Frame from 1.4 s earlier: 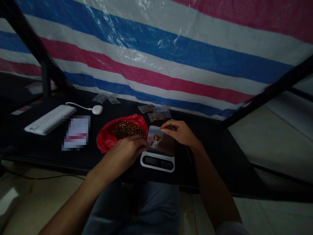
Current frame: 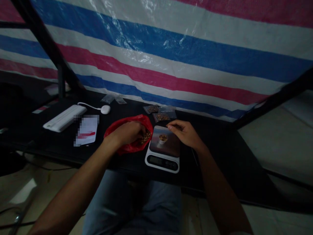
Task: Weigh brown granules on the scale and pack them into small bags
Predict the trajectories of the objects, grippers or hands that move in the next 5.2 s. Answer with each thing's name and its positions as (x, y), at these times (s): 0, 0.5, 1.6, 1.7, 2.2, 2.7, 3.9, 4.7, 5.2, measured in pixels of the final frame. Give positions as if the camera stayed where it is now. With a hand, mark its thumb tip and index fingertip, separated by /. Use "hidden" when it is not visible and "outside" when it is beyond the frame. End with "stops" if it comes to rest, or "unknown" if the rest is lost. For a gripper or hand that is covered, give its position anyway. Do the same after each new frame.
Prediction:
left hand: (140, 136)/(145, 137) (144, 139)/(149, 141) (162, 136)/(167, 141) (163, 137)/(166, 142) (163, 139)/(172, 136) (166, 140)/(174, 135) (142, 134)/(146, 135) (165, 138)/(171, 139) (166, 137)/(171, 135)
right hand: (168, 127)/(166, 128) (168, 127)/(165, 129) (167, 136)/(168, 136) (167, 136)/(167, 137) (167, 137)/(169, 138) (169, 134)/(170, 135) (169, 129)/(169, 132) (167, 139)/(168, 137) (167, 142)/(168, 135)

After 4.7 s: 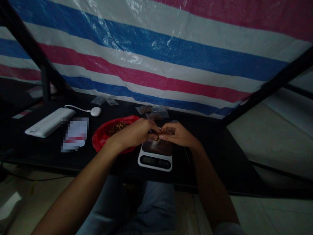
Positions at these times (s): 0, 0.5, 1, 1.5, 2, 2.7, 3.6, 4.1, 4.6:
left hand: (157, 137)/(162, 138) (157, 136)/(163, 134) (156, 136)/(160, 131) (154, 135)/(161, 129) (154, 132)/(162, 127) (154, 132)/(160, 128) (156, 146)/(152, 128) (155, 142)/(153, 124) (156, 141)/(155, 124)
right hand: (159, 138)/(159, 136) (159, 141)/(160, 134) (159, 140)/(159, 136) (159, 137)/(160, 135) (159, 136)/(158, 134) (160, 135)/(158, 135) (162, 136)/(160, 135) (176, 119)/(173, 118) (177, 129)/(173, 127)

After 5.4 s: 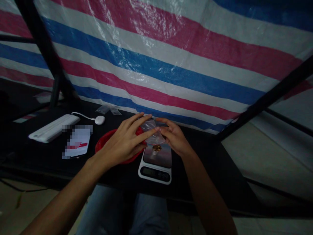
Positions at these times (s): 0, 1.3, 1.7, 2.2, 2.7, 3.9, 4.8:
small clear plastic cup: (156, 149) (156, 149) (156, 149) (156, 149) (156, 149) (156, 140) (153, 152)
small clear zip bag: (154, 133) (127, 150) (130, 153) (134, 148) (149, 148) (137, 142) (170, 133)
left hand: (145, 142)/(158, 128) (145, 158)/(145, 149) (147, 162)/(149, 150) (145, 154)/(146, 143) (151, 156)/(152, 141) (152, 144)/(147, 125) (130, 148)/(137, 140)
right hand: (156, 128)/(155, 121) (144, 153)/(140, 151) (144, 163)/(134, 166) (158, 144)/(153, 144) (158, 154)/(157, 146) (157, 146)/(153, 136) (174, 129)/(171, 130)

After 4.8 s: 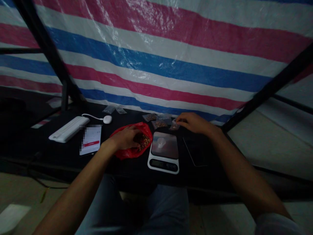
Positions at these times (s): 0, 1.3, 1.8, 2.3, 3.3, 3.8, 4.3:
red plastic bag of brown granules: (132, 140) (127, 134) (124, 139) (130, 139) stops
left hand: (138, 143)/(143, 135) (118, 128)/(116, 128) unknown
right hand: (178, 122)/(175, 123) (152, 126)/(149, 127) (136, 141)/(136, 138) (143, 133)/(139, 136) (162, 139)/(156, 138) (163, 143)/(159, 143) (140, 143)/(138, 139)

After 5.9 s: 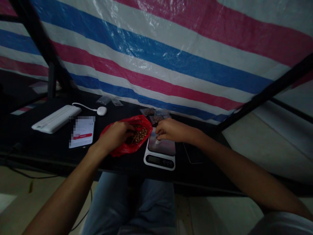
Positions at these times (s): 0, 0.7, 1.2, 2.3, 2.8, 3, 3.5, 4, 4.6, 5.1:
left hand: (132, 133)/(137, 132) (161, 136)/(164, 140) (162, 138)/(170, 135) (138, 134)/(143, 134) (139, 138)/(144, 138) (139, 139)/(144, 139) (151, 132)/(155, 133) (160, 137)/(165, 141) (162, 138)/(168, 139) (163, 138)/(169, 133)
right hand: (158, 138)/(159, 141) (175, 135)/(173, 137) (173, 129)/(169, 131) (172, 127)/(166, 126) (170, 129)/(164, 128) (171, 129)/(165, 128) (173, 128)/(166, 127) (166, 136)/(164, 136) stops

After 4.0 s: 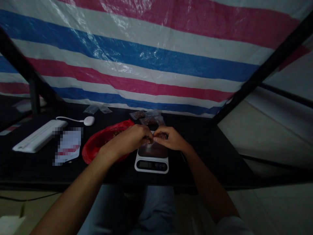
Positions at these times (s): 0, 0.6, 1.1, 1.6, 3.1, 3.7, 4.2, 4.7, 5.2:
left hand: (148, 141)/(153, 144) (150, 142)/(156, 142) (151, 142)/(157, 135) (142, 141)/(144, 142) (127, 139)/(130, 142) (148, 139)/(153, 142) (148, 139)/(156, 136) (147, 139)/(154, 135) (147, 140)/(152, 138)
right hand: (154, 139)/(153, 139) (153, 142)/(152, 141) (152, 141)/(152, 140) (155, 135)/(155, 135) (155, 136)/(153, 138) (154, 140)/(152, 138) (153, 139)/(153, 138) (152, 139)/(151, 140) (157, 153)/(155, 152)

